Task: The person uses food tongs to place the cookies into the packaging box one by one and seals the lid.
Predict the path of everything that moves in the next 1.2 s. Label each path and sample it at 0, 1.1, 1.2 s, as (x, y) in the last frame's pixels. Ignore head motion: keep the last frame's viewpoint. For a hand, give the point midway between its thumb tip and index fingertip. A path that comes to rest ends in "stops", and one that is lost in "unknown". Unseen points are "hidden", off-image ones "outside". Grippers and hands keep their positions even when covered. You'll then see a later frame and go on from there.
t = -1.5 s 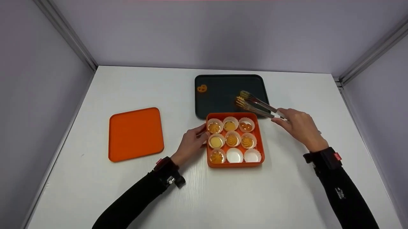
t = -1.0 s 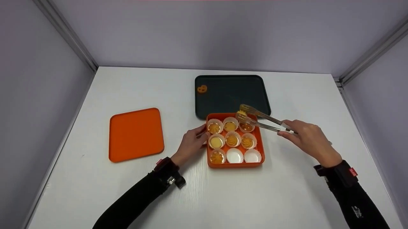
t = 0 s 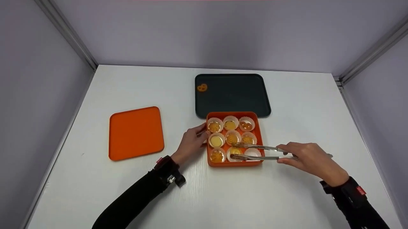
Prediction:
metal food tongs: (282, 153) (275, 131) (273, 124)
right hand: (277, 157) (271, 133) (268, 127)

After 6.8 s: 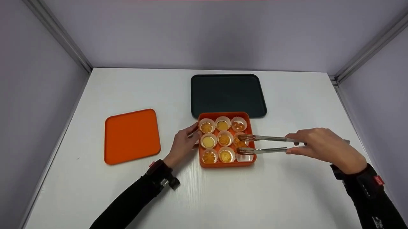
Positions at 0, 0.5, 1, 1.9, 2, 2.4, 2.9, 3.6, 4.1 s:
metal food tongs: (291, 144) (292, 147) (290, 145) (287, 142) (287, 139) (284, 127) (296, 119) stops
pretzel-shaped cookie: (242, 144) (244, 151) (244, 152) (243, 157) stops
right hand: (286, 147) (286, 150) (284, 151) (282, 147) (282, 143) (279, 128) (293, 118) (294, 118) (295, 125)

